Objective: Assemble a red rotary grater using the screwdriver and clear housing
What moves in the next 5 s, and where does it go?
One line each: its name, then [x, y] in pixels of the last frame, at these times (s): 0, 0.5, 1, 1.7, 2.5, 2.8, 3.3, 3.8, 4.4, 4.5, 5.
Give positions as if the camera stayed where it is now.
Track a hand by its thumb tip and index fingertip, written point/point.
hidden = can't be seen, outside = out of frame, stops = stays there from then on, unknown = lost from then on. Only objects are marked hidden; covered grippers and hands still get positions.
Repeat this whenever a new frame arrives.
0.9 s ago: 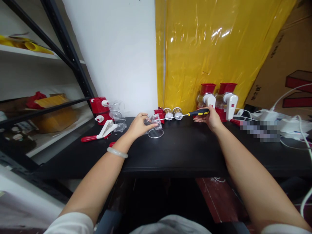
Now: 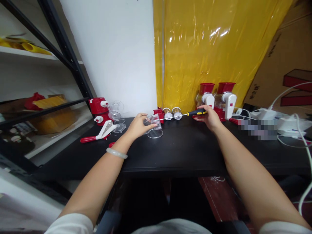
right hand: [203, 107]/[199, 108] [204, 107]/[199, 108] [202, 108]/[199, 108] [202, 109]/[200, 109] [202, 105]/[200, 111] [203, 104]/[202, 113] [204, 104]/[201, 115] [201, 107]/[197, 106] [205, 104]/[201, 114] [206, 103]/[199, 113] [201, 105]/[200, 108]

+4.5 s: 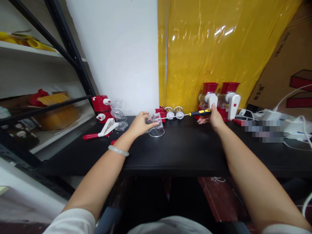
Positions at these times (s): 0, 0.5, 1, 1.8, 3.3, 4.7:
right hand: [209, 103]/[202, 113] [204, 105]/[203, 108] [203, 108]/[203, 108] [206, 110]/[203, 109] [206, 106]/[202, 108] [205, 108]/[202, 107]

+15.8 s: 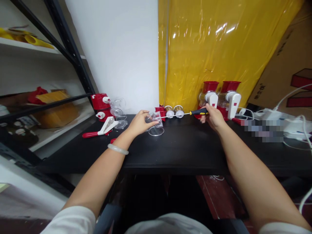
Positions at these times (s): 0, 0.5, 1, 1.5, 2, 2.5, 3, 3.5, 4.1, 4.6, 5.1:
right hand: [205, 104]/[202, 108] [205, 103]/[204, 111] [203, 105]/[203, 110] [203, 107]/[202, 106] [204, 105]/[203, 114] [202, 106]/[201, 111] [204, 108]/[203, 106] stops

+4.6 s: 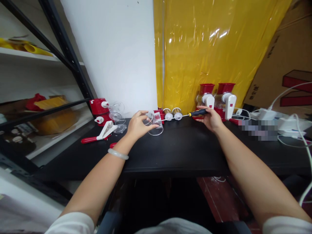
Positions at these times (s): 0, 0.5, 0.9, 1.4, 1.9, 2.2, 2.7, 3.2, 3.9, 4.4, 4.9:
right hand: [205, 108]/[199, 107] [203, 109]/[200, 107] [206, 106]/[201, 107] [207, 106]/[202, 107] [207, 104]/[203, 107] stops

